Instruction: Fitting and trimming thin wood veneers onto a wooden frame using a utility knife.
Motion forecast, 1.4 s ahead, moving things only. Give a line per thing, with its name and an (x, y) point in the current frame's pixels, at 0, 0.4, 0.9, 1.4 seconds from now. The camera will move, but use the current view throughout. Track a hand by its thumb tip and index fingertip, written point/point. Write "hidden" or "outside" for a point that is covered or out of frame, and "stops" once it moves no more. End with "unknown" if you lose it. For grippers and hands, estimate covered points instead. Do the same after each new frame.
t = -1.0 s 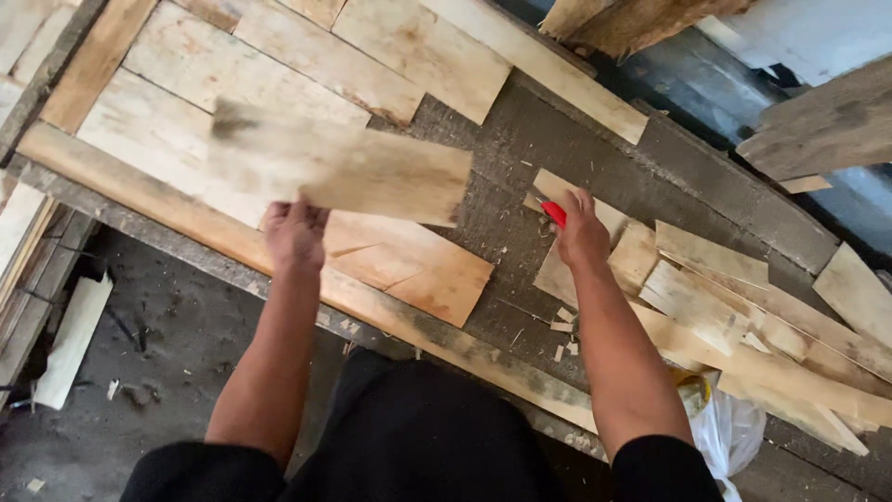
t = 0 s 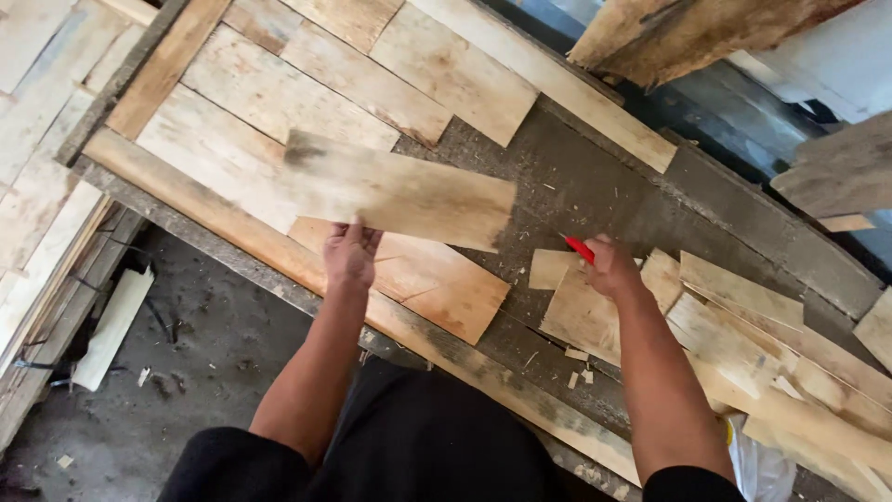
wide veneer sheet with dark stained end: (399, 191) (452, 180) (509, 205) (486, 241)
red utility knife: (580, 248) (581, 271) (576, 306) (580, 294)
left hand: (357, 216)/(354, 214) (407, 188)/(407, 194) (498, 165)/(497, 165) (513, 209)/(505, 211)
right hand: (584, 263)/(587, 249) (578, 281)/(597, 272) (588, 251)/(591, 235) (571, 298)/(578, 296)

